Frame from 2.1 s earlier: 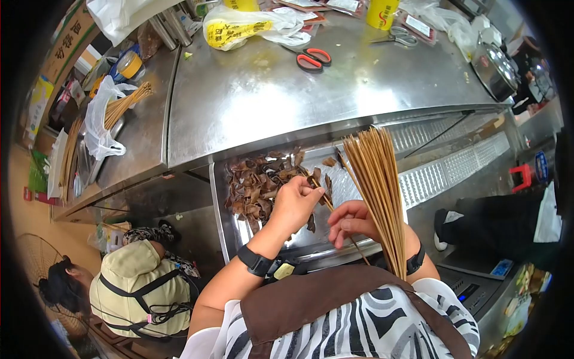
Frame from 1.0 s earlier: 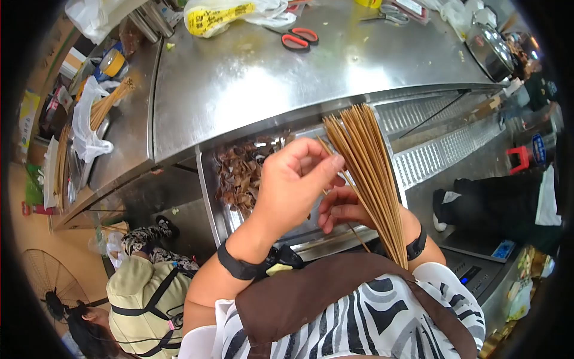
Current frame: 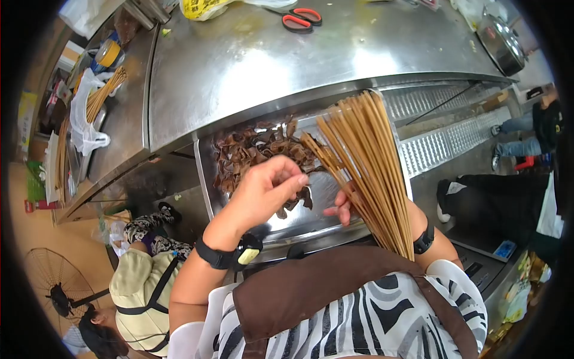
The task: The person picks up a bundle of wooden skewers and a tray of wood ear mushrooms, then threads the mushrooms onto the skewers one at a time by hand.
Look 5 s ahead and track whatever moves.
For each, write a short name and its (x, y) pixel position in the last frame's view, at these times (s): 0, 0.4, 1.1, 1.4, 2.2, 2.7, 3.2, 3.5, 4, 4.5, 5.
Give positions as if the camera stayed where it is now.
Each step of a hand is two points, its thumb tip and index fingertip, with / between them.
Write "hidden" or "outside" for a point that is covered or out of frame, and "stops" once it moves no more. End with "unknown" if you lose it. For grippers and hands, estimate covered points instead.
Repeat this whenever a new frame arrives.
bundle of wooden skewers: (373, 171) (360, 189) (429, 229) (434, 237) (374, 178) (368, 176) (367, 180) (364, 179) stops
single wooden skewer: (341, 184) hidden hidden hidden (339, 191) stops
brown wood ear mushroom piece: hidden hidden hidden hidden hidden hidden (279, 137) (276, 136) (288, 145) (300, 148) (302, 151)
left hand: (302, 182)/(298, 181) (319, 157)/(313, 147) (323, 172)/(325, 173) (313, 187)/(311, 180) (267, 204)/(277, 196) (284, 197)/(285, 190) (282, 145)/(280, 138) (281, 144)/(277, 137) (296, 158)/(289, 147) (293, 147)/(293, 139) (295, 150)/(298, 145)
right hand: (356, 196)/(339, 199) (337, 204)/(320, 198) (508, 195)/(495, 175) (518, 212)/(508, 192) (348, 199)/(341, 196) (348, 195)/(339, 195) (345, 201)/(336, 206) (343, 200)/(337, 206) (344, 199)/(339, 204) stops

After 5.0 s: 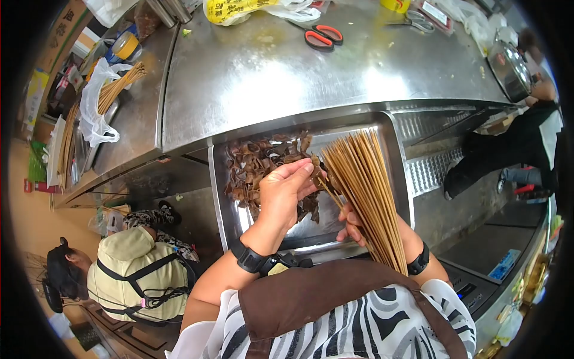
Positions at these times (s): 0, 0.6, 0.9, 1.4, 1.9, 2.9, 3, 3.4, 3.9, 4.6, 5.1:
bundle of wooden skewers: (370, 196) (370, 197) (369, 197) (369, 197) (369, 195) (379, 192) (380, 191) (388, 193) (382, 191) (396, 196) (399, 199)
brown wood ear mushroom piece: (314, 167) (314, 171) (314, 171) (314, 173) (319, 172) (327, 178) (331, 178) (330, 178) hidden hidden hidden
left hand: (308, 166)/(310, 161) (302, 164)/(303, 156) (304, 164)/(306, 159) (302, 166)/(301, 161) (314, 173)/(311, 171) (335, 183)/(325, 173) (335, 184)/(325, 174) (335, 183)/(327, 173) (314, 170)/(298, 148) (359, 172)/(361, 164) (338, 178)/(337, 178)
right hand: (350, 213)/(345, 217) (350, 214)/(345, 217) (348, 215)/(344, 218) (351, 213)/(345, 210) (350, 210)/(346, 206) (363, 200)/(356, 202) (377, 192)/(358, 187) (394, 182)/(357, 194) (383, 183)/(347, 193) (369, 211)/(345, 221) (366, 210)/(347, 223)

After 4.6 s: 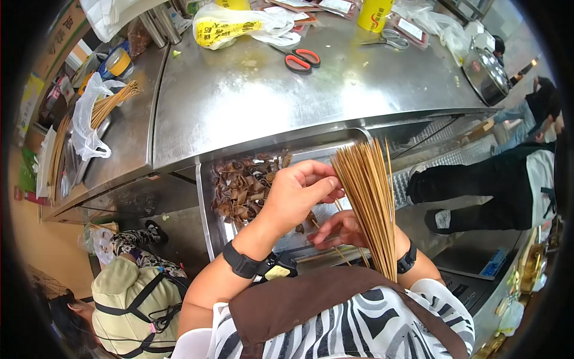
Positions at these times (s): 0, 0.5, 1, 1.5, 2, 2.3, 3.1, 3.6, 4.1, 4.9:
bundle of wooden skewers: (372, 202) (374, 205) (364, 204) (363, 205) (360, 208) (359, 211) stops
single wooden skewer: (344, 217) (343, 228) (336, 222) (330, 220) (323, 231) (322, 225) stops
brown wood ear mushroom piece: hidden hidden hidden (250, 212) (260, 181) (277, 180) (285, 180) (290, 180) (298, 180) (296, 182)
left hand: (334, 181)/(336, 175) (317, 189)/(316, 189) (251, 222)/(250, 215) (256, 220)/(250, 213) (261, 183)/(260, 183) (277, 180)/(278, 180) (291, 192)/(291, 188) (287, 177)/(283, 168) (295, 184)/(294, 173) (286, 183)/(289, 177)
right hand: (347, 218)/(326, 229) (344, 216)/(327, 230) (339, 226)/(334, 223) (335, 225)/(334, 228) (332, 229)/(329, 232) (331, 232)/(324, 236) (330, 229)/(324, 235) stops

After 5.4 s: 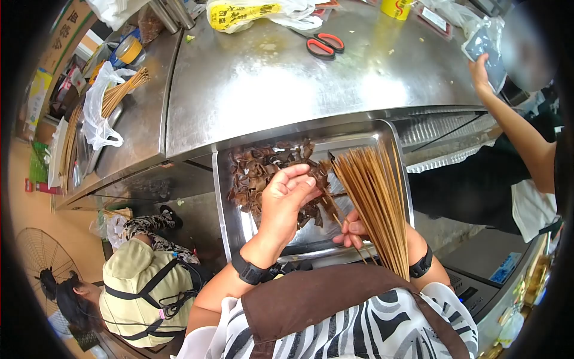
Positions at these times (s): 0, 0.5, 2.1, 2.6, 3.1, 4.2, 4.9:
brown wood ear mushroom piece: (317, 176) (315, 173) (318, 180) (320, 185) (319, 184) (319, 186) (323, 188)

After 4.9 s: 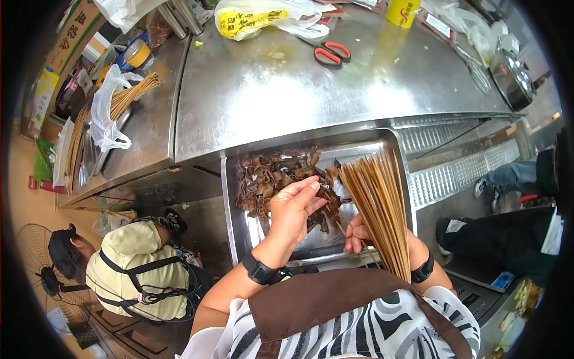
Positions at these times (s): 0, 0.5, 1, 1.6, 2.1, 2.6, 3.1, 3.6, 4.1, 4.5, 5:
bundle of wooden skewers: (381, 214) (381, 211) (382, 211) (381, 210) (394, 212) (393, 209) (397, 210) (402, 212) (390, 212) stops
single wooden skewer: hidden hidden hidden hidden hidden (377, 219) (364, 230) (367, 224) (355, 218) stops
brown wood ear mushroom piece: (327, 195) (333, 196) (338, 199) (337, 199) (339, 203) hidden hidden hidden hidden hidden hidden
brown wood ear mushroom piece: hidden hidden hidden hidden hidden hidden hidden (328, 221) (314, 167) stops
left hand: (314, 185)/(316, 178) (322, 187)/(325, 186) (328, 193)/(328, 193) (339, 206)/(332, 198) (343, 206)/(336, 197) (365, 197)/(363, 190) (346, 200)/(342, 201) (323, 222)/(331, 217) (315, 174)/(312, 168) (317, 166)/(313, 160) (317, 173)/(313, 162)
right hand: (356, 229)/(350, 234) (356, 227)/(351, 232) (357, 227)/(353, 231) (356, 226)/(354, 227) (366, 229)/(353, 241) (366, 229)/(352, 223) (371, 215)/(362, 232) (374, 221)/(369, 229) (363, 228)/(360, 234) stops

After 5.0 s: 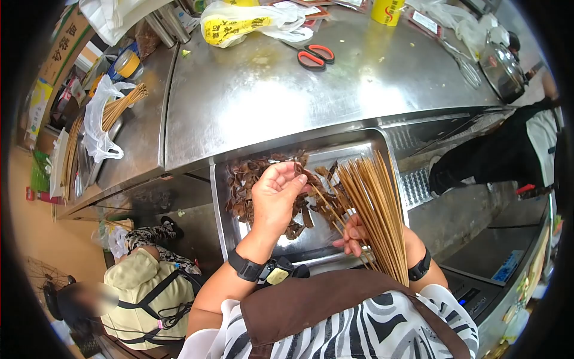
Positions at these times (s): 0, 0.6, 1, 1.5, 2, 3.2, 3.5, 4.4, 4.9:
brown wood ear mushroom piece: (303, 172) (301, 171) (304, 173) (308, 177) (309, 179) (318, 186) (319, 190) (327, 196) (328, 197)
left hand: (303, 176)/(299, 166) (299, 173)/(297, 166) (297, 174)/(300, 170) (301, 175)/(300, 170) (308, 179)/(304, 171) (318, 187)/(316, 183) (313, 181)/(307, 175) (321, 188)/(324, 185) (331, 201)/(326, 184)

